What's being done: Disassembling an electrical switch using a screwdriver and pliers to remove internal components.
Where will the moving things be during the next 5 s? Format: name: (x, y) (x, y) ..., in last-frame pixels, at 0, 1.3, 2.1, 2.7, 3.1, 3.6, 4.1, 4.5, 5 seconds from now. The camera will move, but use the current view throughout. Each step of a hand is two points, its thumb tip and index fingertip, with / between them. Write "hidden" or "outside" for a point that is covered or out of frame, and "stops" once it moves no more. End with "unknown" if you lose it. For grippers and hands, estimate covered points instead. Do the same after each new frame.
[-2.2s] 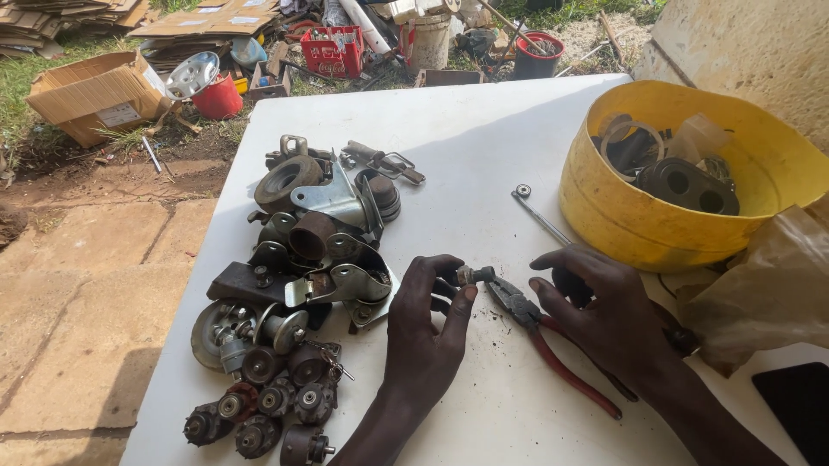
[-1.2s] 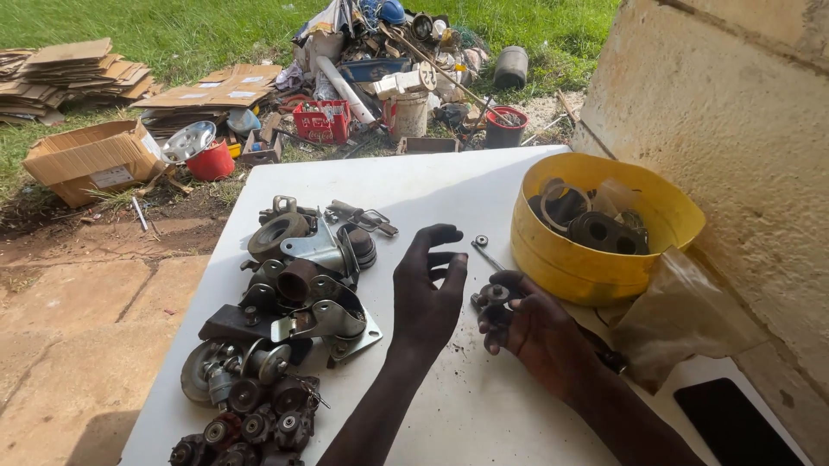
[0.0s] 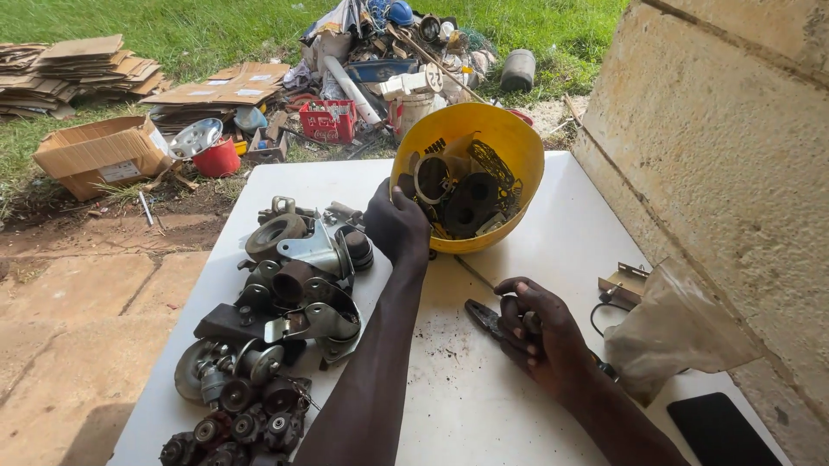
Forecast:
yellow plastic tub: (466, 177) (456, 201) (446, 204) (451, 202) (454, 201) (456, 201) stops
metal-cased power socket: hidden (490, 256) (507, 241) (498, 241) (499, 258) (495, 260) (484, 271) stops
small dark knob-shaped part: (530, 320) (558, 278) (552, 300) stops
left hand: (393, 188)/(402, 188) (379, 219)/(377, 196) stops
right hand: (516, 288)/(497, 295) (547, 281)/(544, 264) (489, 253)/(512, 237) (515, 257)/(493, 229) (514, 279)/(486, 248) (508, 282)/(487, 245) (487, 291)/(497, 257) (483, 298)/(494, 264) (485, 298)/(497, 264)

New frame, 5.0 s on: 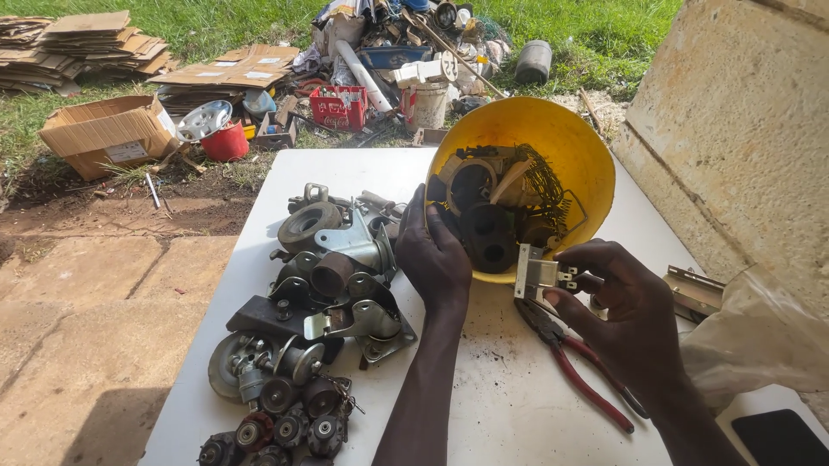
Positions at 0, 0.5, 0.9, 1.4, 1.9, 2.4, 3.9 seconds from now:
yellow plastic tub: (521, 189) (541, 191) (600, 190) (608, 198) stops
metal-cased power socket: (539, 273) (557, 261) (596, 239) (573, 255) (493, 313) (498, 317) (497, 348)
left hand: (426, 210)/(420, 186) (461, 170)/(465, 169) (533, 160)/(525, 167) (538, 227)/(541, 209) (506, 334)/(492, 298) (492, 336)/(498, 309) (496, 332)/(503, 343)
right hand: (548, 297)/(562, 261) (564, 284)/(578, 245) (607, 261)/(611, 235) (611, 258)/(585, 237) (518, 315)/(496, 295) (508, 331)/(501, 317) (489, 364)/(506, 367)

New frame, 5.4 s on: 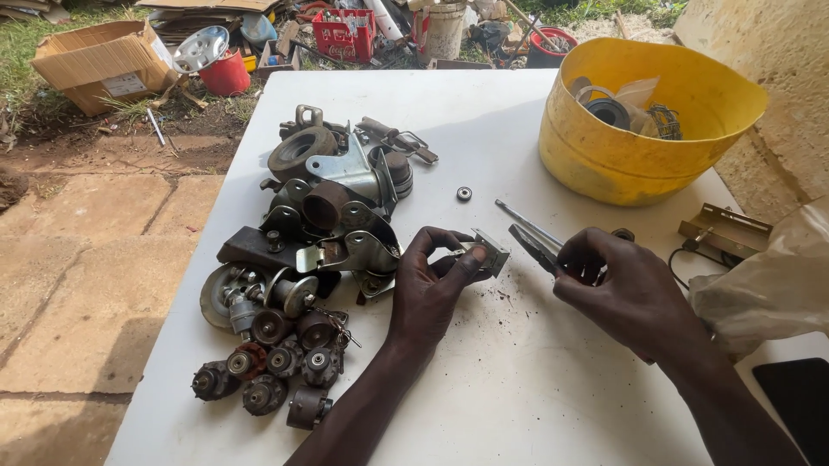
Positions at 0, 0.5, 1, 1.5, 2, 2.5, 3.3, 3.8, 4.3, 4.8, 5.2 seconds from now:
metal-cased power socket: (483, 256) (469, 247) (446, 242) (458, 241) (438, 247) (426, 262) (458, 228) (456, 224) (450, 228) (451, 230) (470, 241)
red-handled pliers: (557, 263) (549, 257) (498, 291) (502, 285) (488, 298) (461, 313) (507, 284) (499, 293) (485, 295) (558, 262) (547, 273)
left hand: (480, 250)/(460, 250) (468, 259)/(462, 223) (451, 243)/(451, 223) (464, 259)/(469, 219) (405, 221)/(447, 222) (377, 222)/(451, 230) (475, 251)/(482, 239) (471, 251)/(474, 252) (461, 251)/(476, 226) (460, 248)/(472, 227) (477, 261)/(479, 230)
right hand: (554, 285)/(554, 275) (528, 288)/(518, 255) (495, 308)/(514, 351) (500, 300)/(487, 327) (485, 317)/(513, 344) (466, 328)/(484, 354) (500, 301)/(505, 318) (502, 303)/(506, 319) (494, 303)/(493, 316) (552, 272)/(559, 261) (536, 280)/(558, 268)

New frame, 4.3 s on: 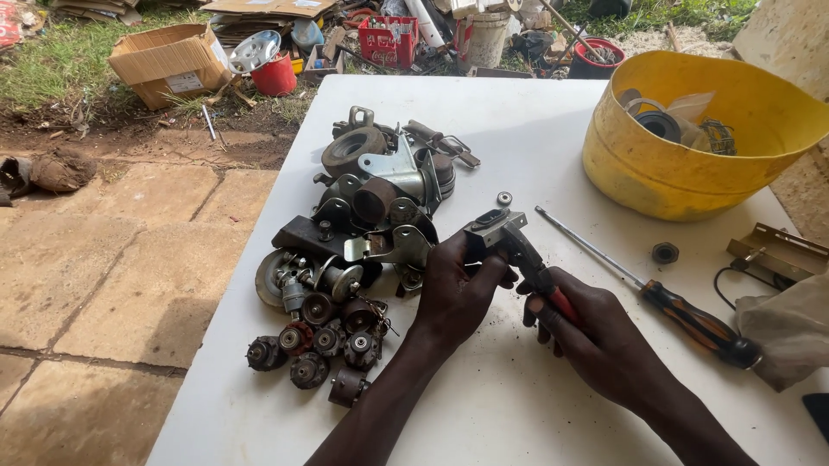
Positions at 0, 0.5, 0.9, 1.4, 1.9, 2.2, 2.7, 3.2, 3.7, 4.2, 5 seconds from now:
metal-cased power socket: (494, 229) (493, 232) (510, 243) (514, 247) (513, 268) (514, 272) stops
red-handled pliers: (544, 281) (603, 259) (585, 270) stops
black and orange screwdriver handle: (701, 324) (701, 324) (701, 324) (691, 340) (682, 356) (668, 383) (641, 388) (668, 398) (675, 399) (669, 395) (680, 344)
steel screwdriver shaft: (589, 246) (589, 246) (589, 246) (589, 246) (572, 204) (535, 219) (497, 249) (487, 242) (488, 241) (486, 239) (607, 305)
left hand: (504, 251)/(519, 229) (502, 249)/(514, 230) (518, 263)/(522, 233) (507, 270)/(526, 232) (485, 288)/(525, 253) (506, 264)/(526, 229) (481, 221)/(489, 241) (446, 211)/(468, 214) (446, 214)/(470, 211) (447, 214)/(471, 207) (619, 364)/(600, 336)
right hand: (532, 305)/(529, 318) (592, 280)/(599, 270) (574, 287)/(597, 277) (627, 277)/(627, 278) (602, 266)/(591, 261) (567, 273)/(559, 285) (549, 274)/(543, 340) (566, 270)/(539, 339) (567, 270)/(534, 334) (565, 267)/(533, 330) (713, 235)/(612, 234)

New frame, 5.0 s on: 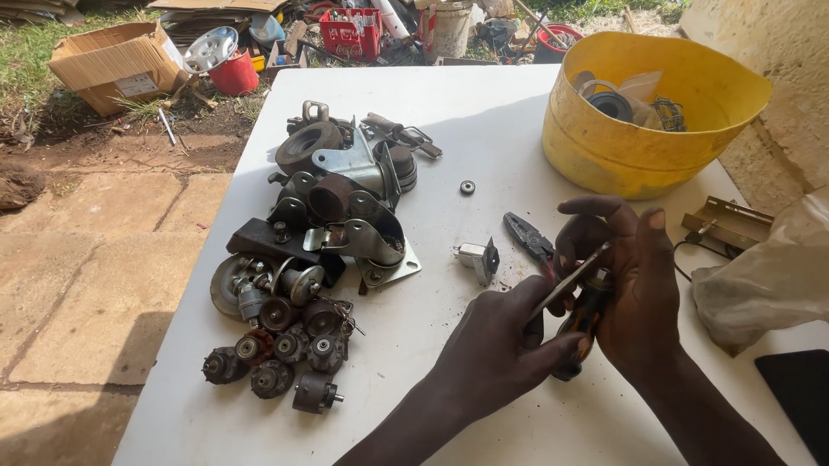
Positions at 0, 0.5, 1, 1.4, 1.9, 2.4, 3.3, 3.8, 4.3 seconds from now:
metal-cased power socket: (478, 260) (478, 260) (478, 260) (478, 260) (478, 260) (478, 260) (478, 260) (472, 235) (464, 238)
black and orange screwdriver handle: (583, 324) (514, 265) (560, 201) (650, 198) (646, 206) (565, 243) (689, 313) (629, 399) (603, 382)
steel screwdriver shaft: (563, 286) (483, 228) (473, 214) (467, 267) (465, 265) (430, 285) (571, 204) (534, 291) (516, 282)
left hand: (579, 343)/(561, 317) (521, 267)/(512, 272) (465, 239)/(483, 205) (475, 275)/(518, 224) (473, 271)/(517, 224) (476, 275)/(510, 207) (498, 270)/(482, 226) (473, 240)/(480, 215) (476, 245)/(485, 224)
right hand: (658, 209)/(565, 214) (530, 249)/(511, 225) (592, 221)/(589, 200) (718, 171)/(684, 185) (704, 175)/(679, 192) (593, 214)/(577, 233) (711, 310)/(679, 308) (648, 406)/(612, 377) (618, 386)/(590, 358)

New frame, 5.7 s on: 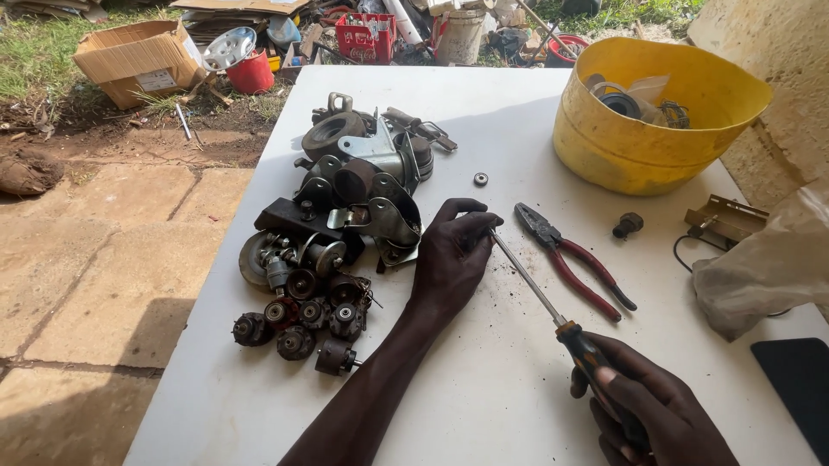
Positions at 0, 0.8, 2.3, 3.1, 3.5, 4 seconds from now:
metal-cased power socket: (483, 230) (483, 237) (479, 230) (490, 235) (491, 232) (502, 242)
black and orange screwdriver handle: (601, 378) (587, 393) (592, 394) (582, 369) (543, 271) (546, 254)
steel screwdriver shaft: (526, 276) (521, 285) (540, 280) (553, 242) (524, 174) (517, 156)
left hand: (487, 237)/(501, 222) (482, 244)/(503, 228) (482, 220)/(485, 204) (499, 244)/(497, 215) (500, 247)/(492, 211) (516, 262)/(524, 224)
right hand: (599, 374)/(565, 339) (574, 362)/(545, 326) (582, 373)/(560, 344) (568, 335)/(552, 300) (515, 261)/(519, 235) (517, 254)/(518, 245)

